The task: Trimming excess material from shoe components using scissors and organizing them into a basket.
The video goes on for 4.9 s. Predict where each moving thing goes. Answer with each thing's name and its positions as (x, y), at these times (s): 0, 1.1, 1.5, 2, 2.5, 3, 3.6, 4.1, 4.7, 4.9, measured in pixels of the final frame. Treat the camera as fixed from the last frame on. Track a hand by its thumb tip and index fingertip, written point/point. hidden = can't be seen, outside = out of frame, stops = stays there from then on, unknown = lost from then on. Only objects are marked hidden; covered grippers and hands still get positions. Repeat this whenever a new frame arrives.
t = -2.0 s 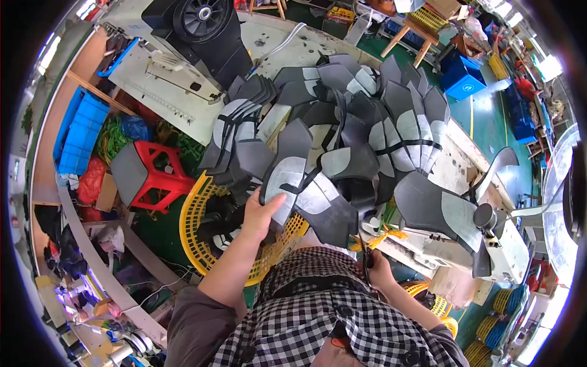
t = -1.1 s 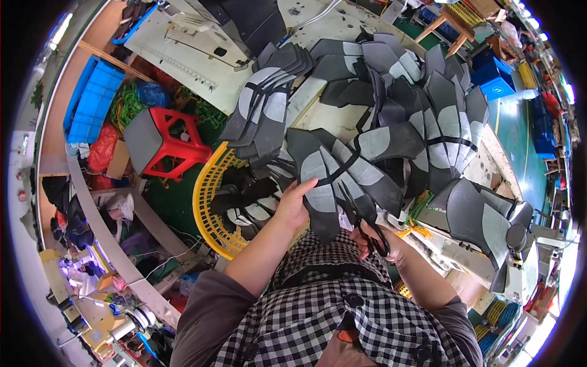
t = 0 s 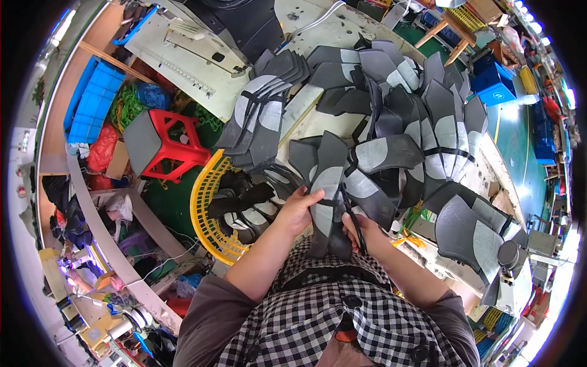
black scissors: (353, 218) (367, 206) (342, 219) (372, 229) (385, 237) (393, 171) (383, 204) (384, 208) (397, 221) (406, 213)
bunch of gray shoe panels: (328, 191) (328, 193) (281, 128) (261, 104) stops
bunch of gray and black shoe panels: (387, 147) (387, 147) (387, 147) (382, 154) (350, 142) (356, 129) (350, 132) (350, 132) (350, 132) (351, 140)
single gray shoe panel: hidden hidden hidden hidden (381, 166) (381, 159) (364, 145) (345, 214) (371, 220) (384, 218)
left hand: (320, 190)/(323, 184) (320, 184)/(319, 173) (276, 128)/(251, 100) (363, 167)/(354, 133) (312, 151)/(307, 126) (371, 167)/(371, 158) (365, 173)/(365, 166) (340, 219)/(336, 217) (318, 169)/(307, 161) (335, 141)/(312, 129)
right hand: (344, 215)/(347, 232) (356, 203)/(362, 218) (330, 237)/(346, 225) (360, 243)/(364, 245) (370, 247)/(374, 245) (383, 183)/(394, 183) (368, 204)/(379, 200) (359, 217)/(373, 214) (379, 225)/(390, 226) (393, 219)/(404, 220)

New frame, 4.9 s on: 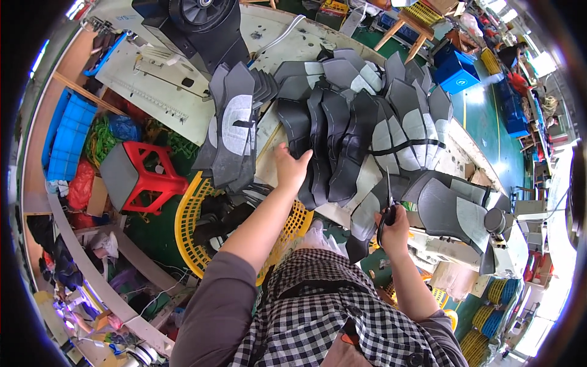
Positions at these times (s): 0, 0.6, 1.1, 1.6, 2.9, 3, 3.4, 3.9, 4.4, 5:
black scissors: (389, 207) (382, 202) (380, 183) (378, 186) (377, 153) (375, 153) (372, 141) (383, 158) (393, 151) (388, 168)
bunch of gray and black shoe panels: (326, 147) (346, 136) (363, 133) (357, 135) (357, 130) (357, 129) (356, 132) (374, 137) (372, 145) (366, 155)
single gray shoe panel: (368, 217) (368, 217) (368, 203) (367, 205) hidden hidden hidden hidden hidden hidden
left hand: (310, 151)/(286, 143) (337, 119)/(319, 106) (358, 117)/(350, 98) (352, 103)/(365, 87) (360, 151)/(360, 144) (359, 150)/(359, 142) (358, 131)/(348, 114) (361, 117)/(356, 105) (376, 142)/(375, 136) (339, 110)/(331, 113)
right hand: (377, 215)/(388, 215) (373, 216)/(384, 210) (375, 197)/(385, 191) (373, 202)/(384, 191) (368, 150)/(365, 154) (367, 150)/(364, 154) (363, 140)/(363, 145) (371, 156)/(372, 158) (383, 147)/(380, 149) (376, 167)/(378, 170)

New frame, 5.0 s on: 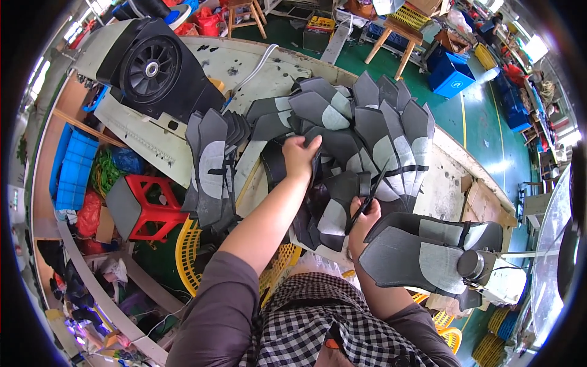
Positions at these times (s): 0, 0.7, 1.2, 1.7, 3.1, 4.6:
black scissors: (370, 198) (377, 212) (367, 232) (357, 251) (334, 242) (331, 251)
bunch of gray and black shoe panels: (330, 197) (329, 208) (330, 211) (313, 212) (302, 217) (306, 219)
left hand: (316, 142)/(310, 146) (280, 205)/(267, 186) (305, 219)/(308, 200) (280, 209)/(293, 201) (287, 227)/(284, 225) (292, 228)/(283, 211)
right hand: (356, 198)/(359, 201) (357, 220)/(370, 218) (372, 200)/(374, 195) (353, 239)/(361, 234) (326, 232)/(324, 234) (327, 252)/(328, 267)

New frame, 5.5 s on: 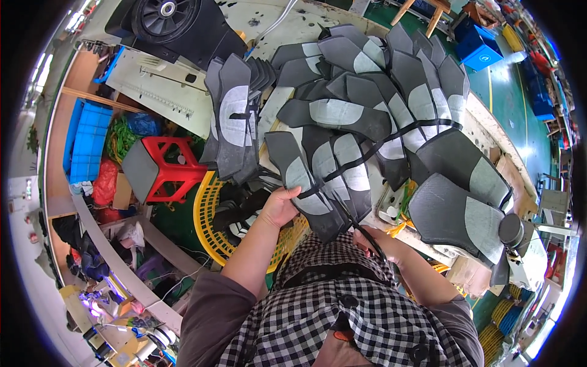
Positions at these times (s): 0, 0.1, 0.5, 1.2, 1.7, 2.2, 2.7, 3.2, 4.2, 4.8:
black scissors: (356, 226) (352, 222) (371, 215) (385, 209) (381, 207) (386, 221) (392, 206) (392, 194) (396, 202) (384, 204)
bunch of gray and black shoe panels: (321, 179) (323, 180) (321, 175) (323, 179) (326, 168) (355, 189) (239, 104) (236, 113) stops
single gray shoe panel: (336, 113) (336, 113) (336, 113) (336, 113) (336, 113) (336, 113) (336, 113) (336, 113) (336, 113) (331, 143)
left hand: (300, 188)/(310, 179) (301, 190)/(312, 181) (308, 188)/(317, 177) (320, 186)/(326, 174) (334, 169)/(336, 155) (342, 232)/(333, 184) (266, 109)/(247, 92) (374, 146)/(372, 149) (370, 202)/(367, 196) (327, 135)/(329, 130)
right hand: (353, 229)/(358, 243) (349, 225)/(353, 238) (367, 217)/(368, 232) (374, 210)/(376, 216) (372, 204)/(374, 216) (380, 206)/(374, 227) (386, 203)/(377, 222) (391, 188)/(381, 208) (377, 196)/(384, 196) (357, 215)/(367, 205)

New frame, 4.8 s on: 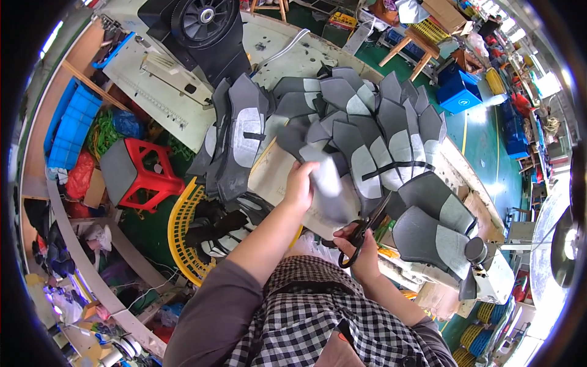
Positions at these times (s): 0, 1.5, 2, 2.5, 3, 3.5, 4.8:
black scissors: (361, 231) (333, 219) (339, 213) (374, 241) (373, 257) (354, 270) (312, 271)
single gray shoe panel: (321, 174) (271, 211) (284, 221) (349, 170) (375, 156) (298, 177) (252, 247)
long strap-linked chain of gray shoe panels: (394, 158) (394, 158) (394, 158) (394, 158) (414, 146) (371, 161) (303, 215)
left hand: (312, 166)/(313, 161) (295, 228)/(282, 208) (288, 232)/(289, 215) (351, 172)/(352, 168) (388, 183)/(387, 176) (311, 210)/(313, 183) (257, 247)/(271, 238)
right hand: (337, 240)/(345, 232) (294, 244)/(317, 217) (310, 231)/(320, 221) (359, 246)/(365, 244) (361, 258)/(364, 257) (345, 276)/(351, 269) (314, 271)/(314, 287)

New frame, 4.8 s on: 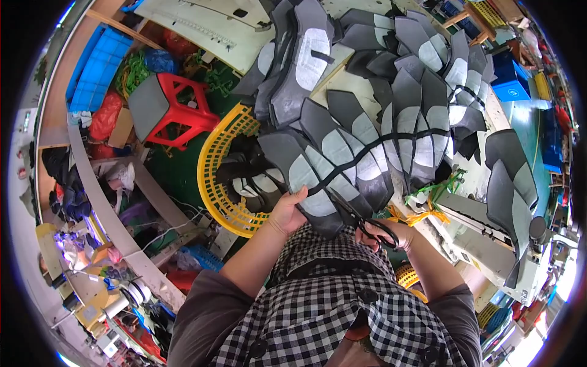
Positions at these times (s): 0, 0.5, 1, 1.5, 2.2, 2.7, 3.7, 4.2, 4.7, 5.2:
black scissors: (361, 222) (366, 208) (363, 193) (370, 197) (390, 201) (373, 196) (403, 203) (395, 178) (413, 195) (394, 189)
single gray shoe panel: (303, 182) (305, 176) (316, 185) (311, 180) (321, 179) (322, 180) (328, 179) (349, 152) (341, 162) (339, 164)
long strap-linked chain of gray shoe panels: (374, 149) (377, 149) (382, 148) (383, 148) (389, 150) (388, 154) (392, 157) (403, 146) (402, 149) (398, 151)
left hand: (304, 184)/(320, 177) (312, 179)/(314, 170) (312, 172)/(321, 169) (314, 184)/(319, 173) (332, 185)/(340, 178) (326, 183)/(331, 174) (336, 187)/(338, 168) (349, 151)/(359, 145) (337, 162)/(348, 154) (332, 164)/(346, 157)
right hand: (364, 222)/(358, 240) (365, 206)/(362, 227) (365, 187)/(359, 215) (372, 195)/(367, 217) (380, 194)/(380, 212) (377, 191)/(370, 214) (394, 201)/(391, 216) (399, 166)/(387, 196) (414, 188)/(402, 210) (397, 187)/(389, 208)

